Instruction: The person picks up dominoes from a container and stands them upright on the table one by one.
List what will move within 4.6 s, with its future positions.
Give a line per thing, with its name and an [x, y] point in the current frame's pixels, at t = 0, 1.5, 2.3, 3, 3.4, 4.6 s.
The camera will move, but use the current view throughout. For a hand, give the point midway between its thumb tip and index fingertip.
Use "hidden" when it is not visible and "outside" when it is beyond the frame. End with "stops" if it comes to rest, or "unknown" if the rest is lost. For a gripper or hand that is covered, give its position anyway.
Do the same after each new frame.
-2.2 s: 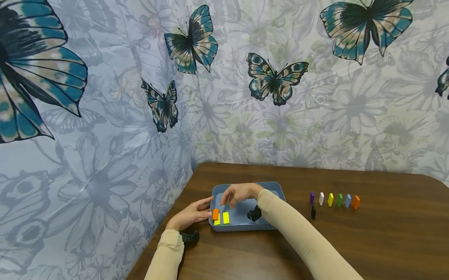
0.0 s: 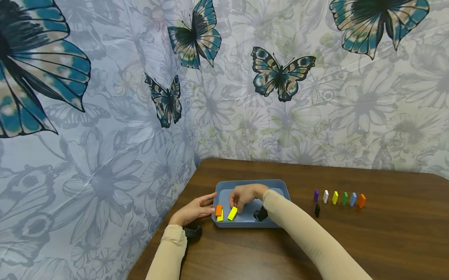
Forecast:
yellow domino: [232, 213] [245, 200] [271, 196] [302, 191] [321, 188] [330, 210]
right hand: [235, 213] [241, 197] [268, 195] [302, 190] [322, 186] [330, 209]

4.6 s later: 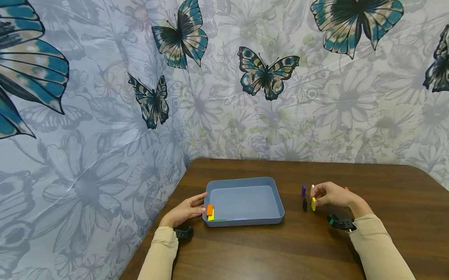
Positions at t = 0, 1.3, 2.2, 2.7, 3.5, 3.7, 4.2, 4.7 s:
right hand: [314, 202] [314, 204] [307, 196] [278, 185] [227, 190] [221, 194] [215, 203] [210, 206]

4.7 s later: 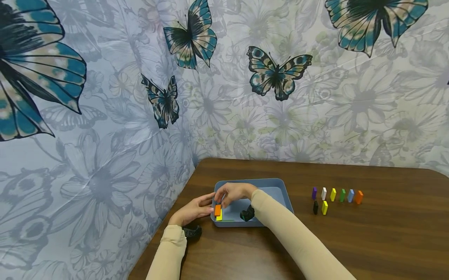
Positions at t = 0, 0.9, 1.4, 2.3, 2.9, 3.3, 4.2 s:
orange domino: [217, 210] [219, 211] [219, 214] [220, 213] [225, 209] [229, 204] [244, 195]
right hand: [218, 206] [220, 211] [222, 214] [223, 213] [227, 208] [230, 203] [244, 192]

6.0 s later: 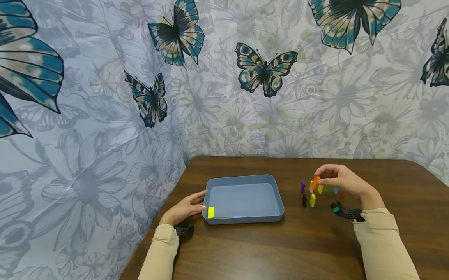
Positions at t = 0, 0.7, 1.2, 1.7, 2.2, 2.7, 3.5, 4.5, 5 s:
orange domino: [315, 183] [322, 194] [323, 200] stops
right hand: [319, 180] [325, 193] [323, 199] [324, 199] [324, 199] [322, 186] [261, 181] [215, 205] [212, 209]

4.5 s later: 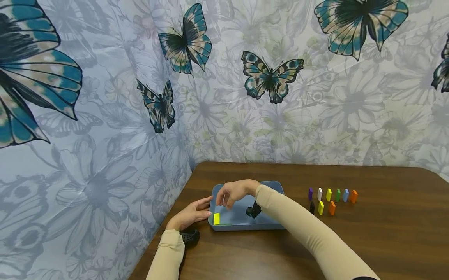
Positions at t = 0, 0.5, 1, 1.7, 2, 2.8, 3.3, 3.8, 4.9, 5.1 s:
yellow domino: [217, 219] [217, 219] [217, 217] [223, 216] [223, 216] [224, 218] [227, 218] [230, 216] [242, 203] [244, 200]
right hand: [222, 210] [218, 214] [222, 218] [225, 217] [228, 217] [229, 219] [231, 219] [233, 215] [243, 202] [244, 199]

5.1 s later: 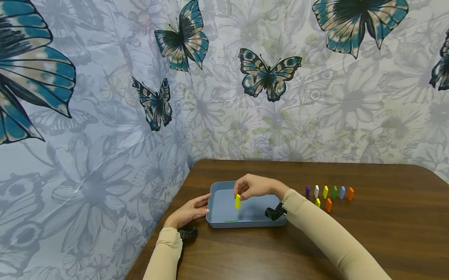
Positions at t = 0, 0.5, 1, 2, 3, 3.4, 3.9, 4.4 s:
yellow domino: [238, 201] [253, 197] [278, 192] [324, 190] [335, 202] [337, 204] stops
right hand: [237, 201] [252, 194] [278, 189] [327, 186] [338, 200] [339, 203] [338, 202] [314, 186]

